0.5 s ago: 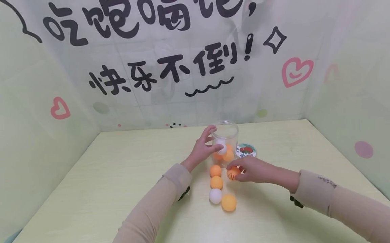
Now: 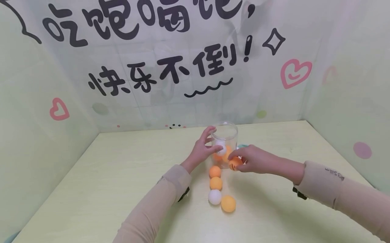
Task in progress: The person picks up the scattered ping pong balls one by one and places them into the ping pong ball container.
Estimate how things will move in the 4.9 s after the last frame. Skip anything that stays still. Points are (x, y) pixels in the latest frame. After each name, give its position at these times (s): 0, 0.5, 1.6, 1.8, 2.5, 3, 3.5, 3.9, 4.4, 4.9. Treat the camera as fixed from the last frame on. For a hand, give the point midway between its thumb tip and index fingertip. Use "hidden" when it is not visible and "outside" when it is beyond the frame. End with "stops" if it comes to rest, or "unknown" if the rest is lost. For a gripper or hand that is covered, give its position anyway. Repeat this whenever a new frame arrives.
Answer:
orange ping pong ball with logo: (236, 163) (234, 148) (226, 127) (229, 147) stops
yellow-orange ping pong ball: (228, 204) (228, 204) (228, 204) (228, 204) (228, 204) (228, 204) (227, 213) (229, 214) (235, 210) (235, 196)
right hand: (228, 165) (226, 149) (220, 130) (220, 130) (221, 145) (219, 191) (219, 215) (221, 217) (227, 211) (227, 198)

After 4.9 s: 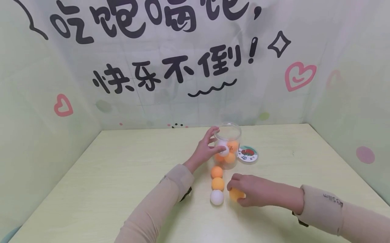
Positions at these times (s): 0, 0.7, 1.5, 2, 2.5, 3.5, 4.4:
yellow-orange ping pong ball: (237, 194) (235, 157) (232, 130) (227, 136) stops
left hand: (217, 137) (217, 137) (217, 137) (217, 137) (218, 137) (217, 136) (219, 170)
right hand: (228, 196) (226, 159) (224, 133) (224, 128) (226, 133) (227, 137) (227, 137)

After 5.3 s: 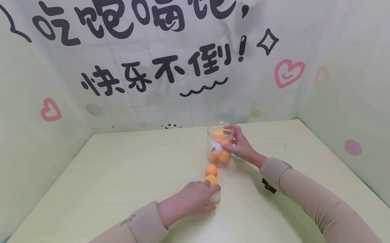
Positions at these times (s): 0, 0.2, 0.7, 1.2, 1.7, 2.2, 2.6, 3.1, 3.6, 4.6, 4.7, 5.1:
white ping pong ball: (215, 196) (214, 197) (216, 204) (210, 178) (205, 139) (207, 123) (213, 124) (224, 141) stops
left hand: (210, 199) (211, 200) (212, 203) (210, 178) (203, 139) (205, 122) (210, 122) (208, 123) (210, 145) (217, 172) stops

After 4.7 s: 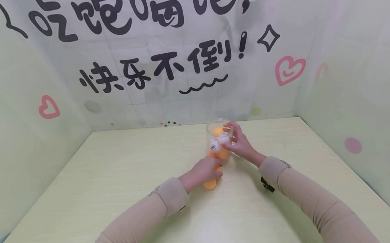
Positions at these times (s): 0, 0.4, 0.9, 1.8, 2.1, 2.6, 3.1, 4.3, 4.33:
orange ping pong ball: (217, 169) (217, 166) (215, 165) (205, 153) (199, 141) (201, 125) (211, 121) (213, 134) (213, 134)
left hand: (216, 170) (217, 168) (214, 166) (202, 153) (198, 141) (199, 123) (210, 121) (211, 125) (210, 126)

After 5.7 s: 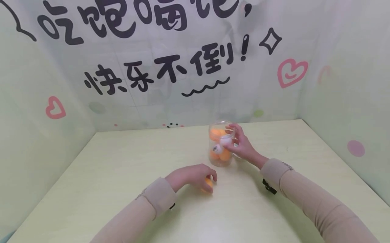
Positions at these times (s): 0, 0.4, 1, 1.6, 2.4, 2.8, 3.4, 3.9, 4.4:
yellow-orange ping pong ball: (207, 185) (208, 180) (206, 172) (205, 162) (203, 139) (207, 125) (215, 124) (220, 124) (225, 129)
left hand: (207, 187) (206, 182) (206, 174) (204, 165) (204, 139) (207, 125) (214, 121) (218, 122) (215, 121)

